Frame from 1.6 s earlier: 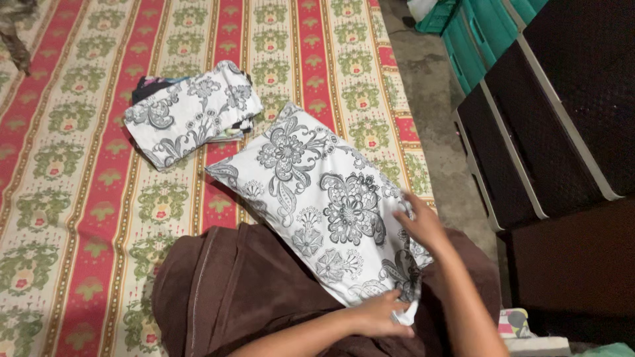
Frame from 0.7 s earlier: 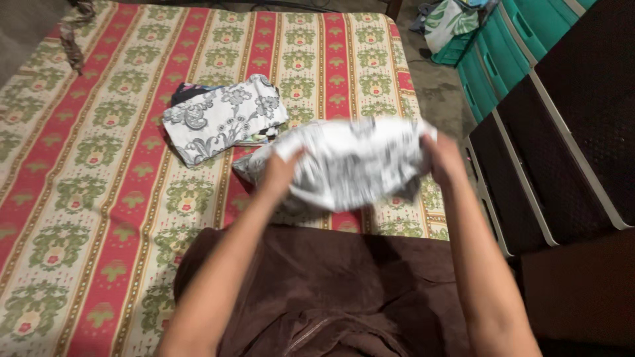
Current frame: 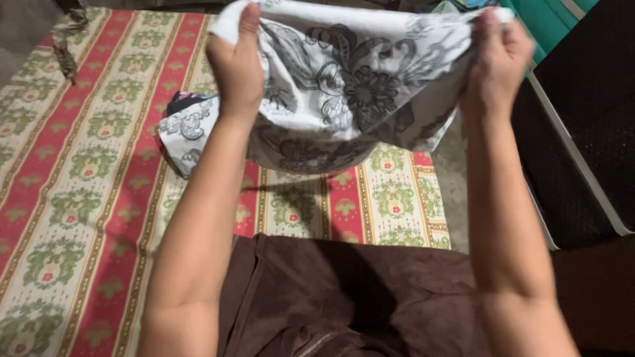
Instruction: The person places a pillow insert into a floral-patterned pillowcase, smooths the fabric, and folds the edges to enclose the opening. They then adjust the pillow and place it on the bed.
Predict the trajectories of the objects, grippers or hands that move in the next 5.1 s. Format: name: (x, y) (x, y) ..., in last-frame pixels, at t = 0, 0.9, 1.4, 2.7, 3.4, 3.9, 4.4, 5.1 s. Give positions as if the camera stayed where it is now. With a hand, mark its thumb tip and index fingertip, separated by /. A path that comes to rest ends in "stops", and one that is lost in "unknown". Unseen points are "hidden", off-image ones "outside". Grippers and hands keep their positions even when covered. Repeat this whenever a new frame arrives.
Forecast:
pillow in white and grey floral pillowcase: (342, 94) (355, 199) (360, 209) (355, 203) (356, 216) (356, 216) (356, 216) (357, 188)
left hand: (255, 10)/(262, 15) (300, 253)/(304, 249) (344, 203)/(329, 179) (351, 192)/(339, 168) (332, 133)/(322, 121) (362, 181)/(350, 160) (323, 199)/(300, 177) (326, 215)/(321, 210)
right hand: (487, 17)/(474, 33) (427, 261)/(432, 275) (411, 196)/(419, 180) (420, 109)/(422, 113) (382, 131)/(387, 122) (357, 161)/(361, 147) (393, 195)/(406, 179) (410, 218)/(406, 218)

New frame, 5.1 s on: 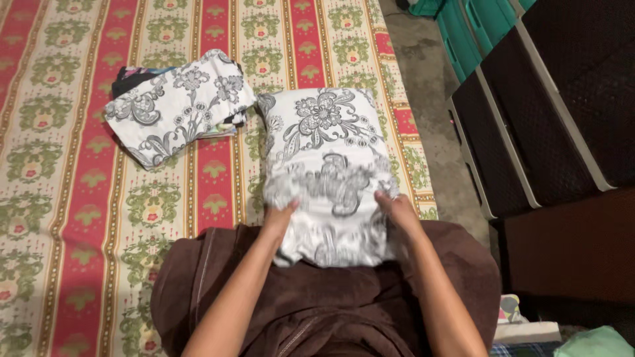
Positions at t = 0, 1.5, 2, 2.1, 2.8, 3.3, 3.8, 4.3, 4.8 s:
pillow in white and grey floral pillowcase: (327, 171) (329, 195) (329, 195) (329, 195) (329, 195) (329, 195) (330, 188) (326, 173) (326, 179)
left hand: (296, 203)/(292, 197) (288, 260)/(268, 215) (331, 157)/(323, 135) (330, 153)/(324, 130) (314, 123)/(297, 109) (290, 182)/(265, 165) (303, 268)/(293, 245) (328, 225)/(332, 218) (328, 241)/(320, 213)
right hand: (378, 199)/(375, 199) (395, 254)/(407, 224) (341, 155)/(350, 132) (337, 149)/(344, 127) (340, 125)/(351, 108) (373, 182)/(389, 166) (375, 263)/(379, 256) (415, 218)/(419, 201) (405, 238)/(405, 211)

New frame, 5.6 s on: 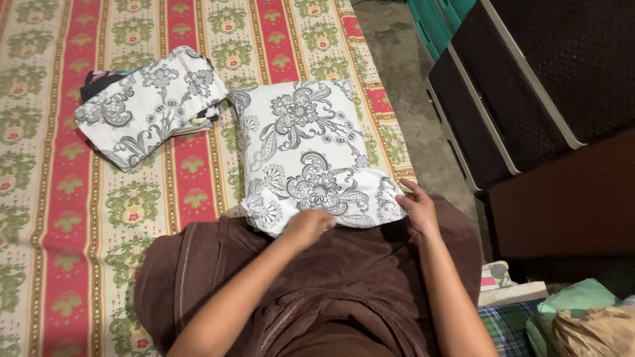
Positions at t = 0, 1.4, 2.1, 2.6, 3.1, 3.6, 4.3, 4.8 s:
pillow in white and grey floral pillowcase: (310, 154) (310, 160) (307, 167) (307, 166) (308, 166) (309, 168) (307, 161) (312, 142)
left hand: (331, 223)/(332, 222) (295, 187)/(300, 172) (314, 242)/(331, 219) (315, 228)/(316, 209) (325, 233)/(318, 206) (321, 222)/(318, 188) (305, 196)/(315, 175) (317, 152)/(327, 135)
right hand: (396, 196)/(400, 179) (339, 224)/(336, 217) (333, 292)/(326, 290) (340, 271)/(338, 261) (345, 223)/(347, 212) (341, 227)/(336, 222) (323, 242)/(317, 227) (316, 178)/(315, 161)

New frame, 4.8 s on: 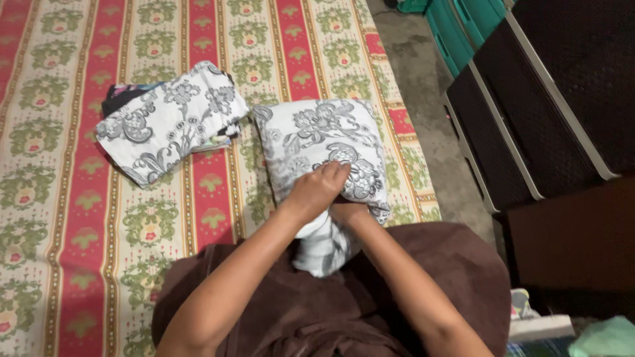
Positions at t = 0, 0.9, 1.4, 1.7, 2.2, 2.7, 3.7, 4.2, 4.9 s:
pillow in white and grey floral pillowcase: (324, 164) (315, 158) (320, 164) (326, 164) (333, 160) (341, 158) (331, 162) (343, 157) (338, 152)
left hand: (332, 180)/(343, 162) (311, 164)/(305, 153) (297, 188)/(294, 176) (318, 216)/(311, 200) (284, 213)/(299, 186) (322, 235)/(334, 224) (313, 258)/(304, 240) (324, 198)/(336, 177) (331, 186)/(343, 166)
right hand: (328, 199)/(327, 181) (310, 183)/(316, 169) (338, 171)/(348, 161) (336, 210)/(348, 201) (326, 272)/(321, 248) (357, 221)/(365, 213) (366, 244)/(373, 227) (324, 216)/(326, 200) (337, 192)/(344, 180)

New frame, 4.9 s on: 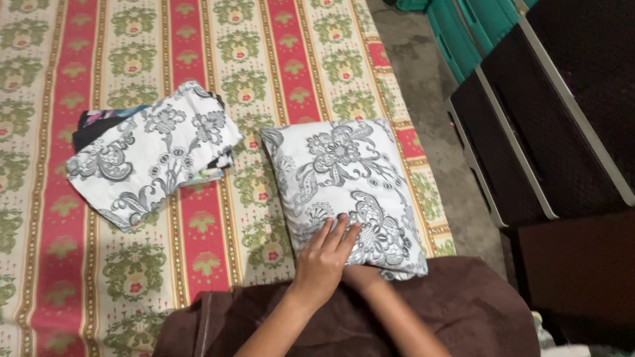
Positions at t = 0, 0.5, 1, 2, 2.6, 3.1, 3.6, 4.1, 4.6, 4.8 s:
pillow in white and grey floral pillowcase: (345, 195) (343, 209) (328, 205) (326, 201) (333, 206) (341, 210) (337, 209) (327, 217) (326, 219) (331, 221)
left hand: (340, 247)/(354, 224) (324, 287)/(340, 266) (339, 243)/(335, 226) (305, 225)/(292, 205) (325, 253)/(305, 232) (293, 302)/(301, 279) (316, 301)/(328, 263) (275, 141)/(255, 145) (271, 131)/(264, 140) (267, 130)/(267, 140)
right hand: (344, 233)/(350, 217) (386, 272)/(394, 254) (360, 261)/(358, 249) (348, 220)/(352, 211) (354, 257)/(364, 247) (393, 297)/(395, 282) (374, 290)/(367, 278) (375, 190)/(386, 175) (379, 127)/(386, 133) (385, 131)/(382, 139)

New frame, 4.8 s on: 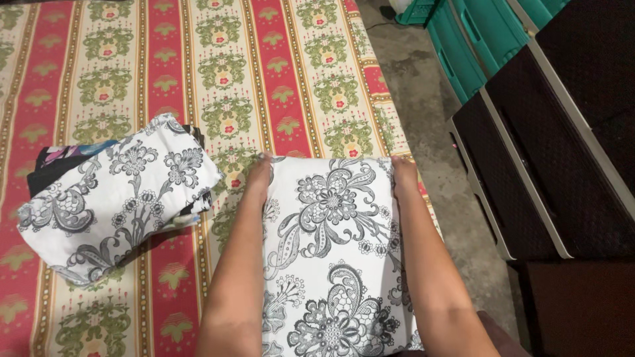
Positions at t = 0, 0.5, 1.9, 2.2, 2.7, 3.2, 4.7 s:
pillow in white and grey floral pillowcase: (334, 253) (330, 254) (324, 266) (331, 267) (331, 266) (331, 265) (315, 264)
left hand: (264, 155)/(265, 164) (267, 157)/(246, 156) (293, 332)/(297, 321) (299, 335)/(302, 329) (303, 335)/(304, 329) (298, 335)/(304, 330) (362, 278)/(349, 244)
right hand: (392, 155)/(389, 163) (398, 161)/(401, 161) (383, 345)/(396, 315) outside outside outside (397, 153)/(393, 147)

